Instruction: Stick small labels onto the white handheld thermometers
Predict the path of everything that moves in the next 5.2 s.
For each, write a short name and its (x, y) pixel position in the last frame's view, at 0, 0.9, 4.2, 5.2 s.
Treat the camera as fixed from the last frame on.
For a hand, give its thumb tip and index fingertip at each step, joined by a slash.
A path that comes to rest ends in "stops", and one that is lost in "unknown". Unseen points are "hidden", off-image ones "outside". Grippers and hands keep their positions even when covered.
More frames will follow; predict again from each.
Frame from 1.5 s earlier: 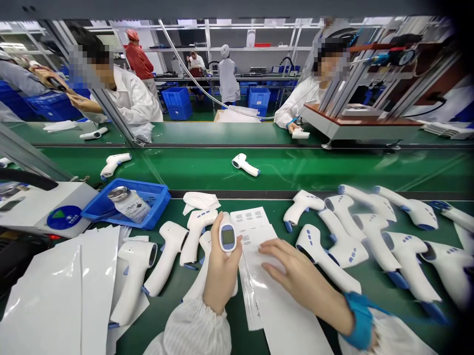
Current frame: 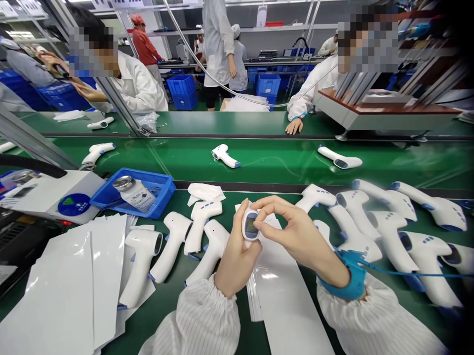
white and blue handheld thermometer: (250, 225) (255, 231) (250, 227) (267, 250)
left hand: (257, 237)/(246, 200) (259, 246)/(252, 204) (256, 242)/(243, 205) (279, 270)/(280, 236)
right hand: (258, 221)/(259, 226) (259, 218)/(262, 222) (244, 226)/(243, 214) (264, 220)/(260, 232)

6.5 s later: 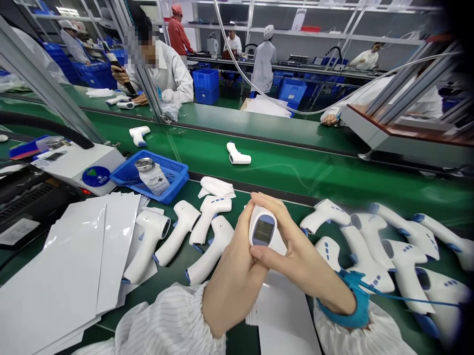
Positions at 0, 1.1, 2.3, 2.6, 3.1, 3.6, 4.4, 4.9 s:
white and blue handheld thermometer: (262, 230) (234, 171) stops
white and blue handheld thermometer: (238, 155) (212, 145) outside outside outside outside (258, 306) (258, 303)
blank glossy backing sheet: (285, 314) hidden (181, 272) (91, 263) (82, 256) stops
sheet of small printed labels: (266, 235) (266, 235) (266, 235) (266, 235) (266, 235) (265, 257) (271, 261) (271, 261)
left hand: (267, 241)/(255, 197) (226, 208)/(229, 198) (69, 314)/(37, 262) outside unknown
right hand: (250, 240)/(250, 198) (211, 154)/(214, 148) (178, 225)/(176, 222) (96, 236)/(109, 224) (238, 249)/(233, 236) (268, 305)/(270, 284) (275, 333)/(277, 343) (259, 278)/(262, 286)

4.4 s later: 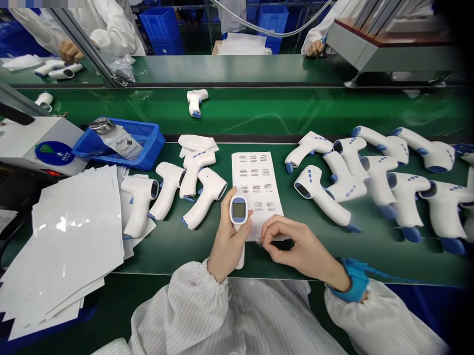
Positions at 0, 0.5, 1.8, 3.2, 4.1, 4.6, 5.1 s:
white and blue handheld thermometer: (238, 214) (235, 212) (231, 202) (249, 93) stops
white and blue handheld thermometer: (320, 193) (320, 193) (320, 193) (314, 184) (247, 209) stops
left hand: (251, 214)/(236, 187) (256, 224)/(239, 187) (245, 212)/(236, 189) (239, 206)/(243, 194) (260, 210)/(242, 185) stops
right hand: (265, 242)/(267, 247) (245, 204)/(248, 209) (245, 196)/(248, 200) (303, 178)/(305, 168) (283, 221)/(278, 218) (274, 223)/(271, 224) (274, 219)/(271, 224)

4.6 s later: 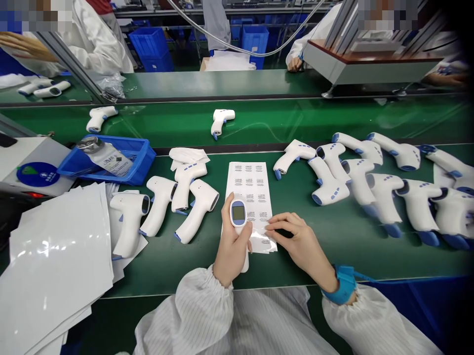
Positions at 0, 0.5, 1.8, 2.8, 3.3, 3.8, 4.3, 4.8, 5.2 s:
white and blue handheld thermometer: (238, 217) (241, 217) (241, 217) (219, 225) (239, 223) (241, 219) stops
left hand: (252, 217)/(231, 193) (253, 217)/(233, 192) (252, 217)/(234, 192) (234, 224)/(210, 200) (251, 224)/(236, 198) (254, 222)/(236, 195) (254, 228)/(240, 195) (252, 231)/(240, 196) (251, 231)/(241, 195)
right hand: (268, 230)/(265, 232) (267, 226)/(265, 232) (279, 246)/(277, 253) (262, 230)/(269, 208) (265, 229)/(262, 232) (265, 268)/(271, 276) (248, 210)/(249, 213) (247, 206)/(249, 210) (247, 206)/(249, 209)

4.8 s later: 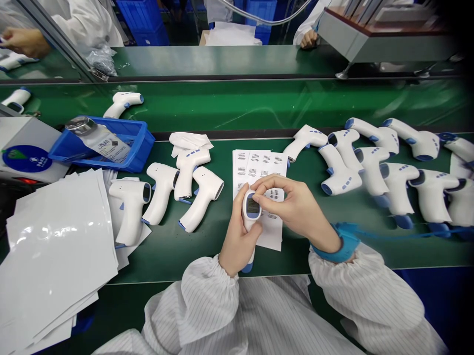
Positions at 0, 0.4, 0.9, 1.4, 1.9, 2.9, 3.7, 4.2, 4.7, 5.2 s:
white and blue handheld thermometer: (251, 209) (252, 209) (251, 210) (250, 209) (248, 210) (251, 205) (259, 210) (253, 106) (235, 88) (235, 88)
left hand: (259, 221)/(247, 184) (258, 221)/(249, 183) (254, 211)/(246, 185) (252, 211)/(246, 185) (250, 201)/(250, 191) (250, 198)/(250, 190) (262, 231)/(250, 182) unknown
right hand: (256, 195)/(258, 199) (256, 195)/(258, 198) (254, 194)/(258, 198) (255, 193)/(256, 198) (250, 190)/(254, 193) (261, 218)/(267, 203) (252, 193)/(253, 191) (250, 138)/(258, 117) (276, 198)/(284, 174) (290, 155)/(302, 150)

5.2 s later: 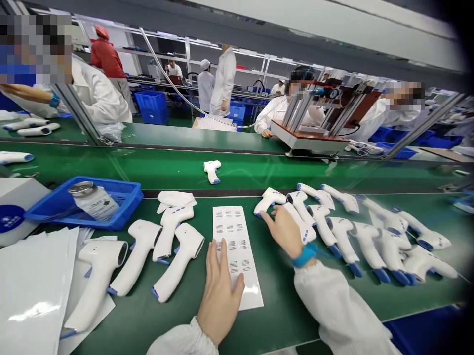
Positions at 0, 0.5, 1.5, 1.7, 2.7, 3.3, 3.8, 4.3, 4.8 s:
white and blue handheld thermometer: (269, 199) hidden hidden (225, 262) (228, 261) stops
left hand: (237, 268)/(222, 239) (236, 248)/(212, 223) unknown

